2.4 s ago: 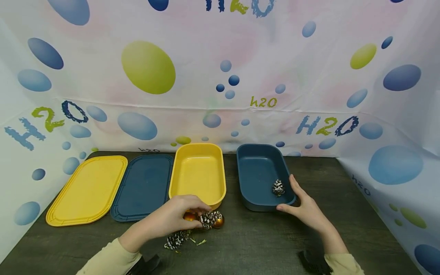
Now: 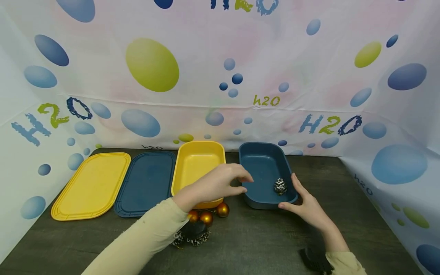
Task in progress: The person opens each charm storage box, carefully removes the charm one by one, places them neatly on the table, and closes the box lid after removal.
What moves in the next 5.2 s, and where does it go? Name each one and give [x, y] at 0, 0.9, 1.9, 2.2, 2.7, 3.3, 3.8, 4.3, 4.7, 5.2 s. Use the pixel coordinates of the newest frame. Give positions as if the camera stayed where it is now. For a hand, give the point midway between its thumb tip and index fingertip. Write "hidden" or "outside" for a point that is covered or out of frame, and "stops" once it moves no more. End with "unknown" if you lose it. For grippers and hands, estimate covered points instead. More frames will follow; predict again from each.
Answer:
white-tipped pine cone: [280, 186] [280, 186] [280, 186] [280, 191] [281, 192] [280, 182] [269, 177] [255, 184] [233, 202] [222, 224]
left hand: [250, 188] [284, 179] [282, 186] [283, 193] [282, 193] [281, 183] [269, 178] [257, 184] [237, 205] [227, 228]

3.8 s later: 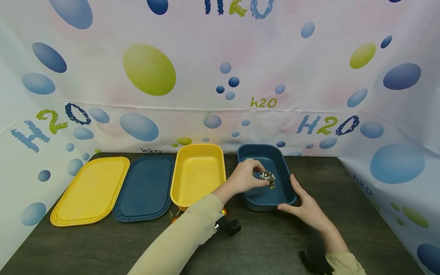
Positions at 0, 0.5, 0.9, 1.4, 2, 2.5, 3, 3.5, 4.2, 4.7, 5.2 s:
white-tipped pine cone: [267, 178] [253, 185] [232, 204] [221, 226] [222, 234] [222, 234] [223, 230] stops
left hand: [267, 179] [255, 186] [235, 207] [226, 231] [226, 239] [227, 238] [222, 231] [184, 216] [109, 213] [103, 218] [104, 218]

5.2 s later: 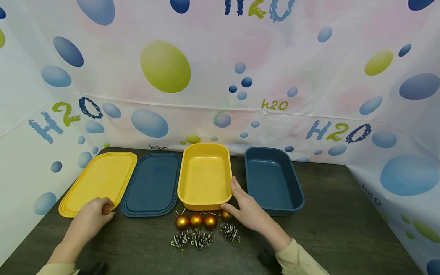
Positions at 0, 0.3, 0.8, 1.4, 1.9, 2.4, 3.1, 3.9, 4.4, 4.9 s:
yellow box lid: [99, 183] [99, 183] [99, 181] [106, 166] [108, 161] [113, 160] [131, 155] [182, 161] [199, 168] [203, 170]
left hand: [111, 213] [110, 210] [107, 206] [89, 188] [86, 177] [84, 173] [92, 171] [149, 187] [169, 190] [176, 190]

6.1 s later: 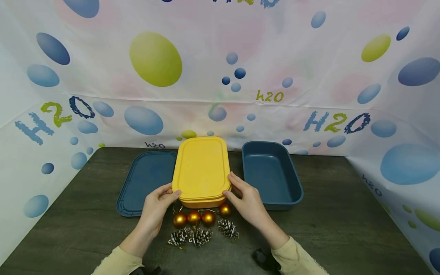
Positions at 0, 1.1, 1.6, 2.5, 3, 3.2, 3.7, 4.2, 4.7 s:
dark blue box lid: [147, 182] [147, 182] [147, 182] [147, 182] [147, 182] [147, 182] [147, 182] [150, 172] [149, 172]
left hand: [177, 187] [177, 187] [176, 189] [168, 187] [167, 202] [165, 207] [165, 212] [163, 210] [155, 208]
right hand: [225, 185] [226, 186] [227, 188] [231, 189] [262, 184] [276, 183] [287, 186] unknown

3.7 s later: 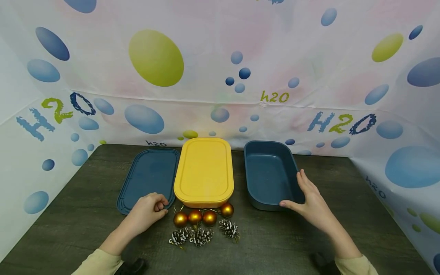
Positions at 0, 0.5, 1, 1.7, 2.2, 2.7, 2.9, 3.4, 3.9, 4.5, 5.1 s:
dark blue box lid: [148, 180] [148, 180] [146, 179] [145, 161] [142, 164] [138, 165] [137, 166] [144, 170] [140, 165] [158, 161] [192, 163]
left hand: [166, 211] [164, 209] [156, 207] [143, 180] [131, 178] [121, 179] [117, 179] [113, 184] [107, 184] [125, 179] [159, 178]

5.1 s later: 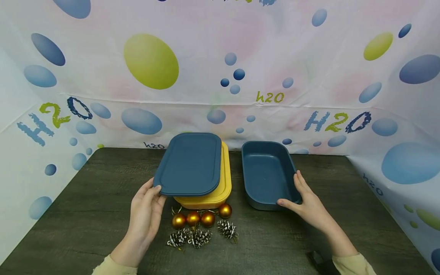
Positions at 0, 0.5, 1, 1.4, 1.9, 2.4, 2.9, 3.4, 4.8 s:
dark blue box lid: [189, 164] [220, 167] [247, 173] [262, 175] [267, 174] [269, 174] stops
left hand: [156, 180] [189, 181] [218, 187] [234, 188] [241, 187] [246, 188] [246, 192] stops

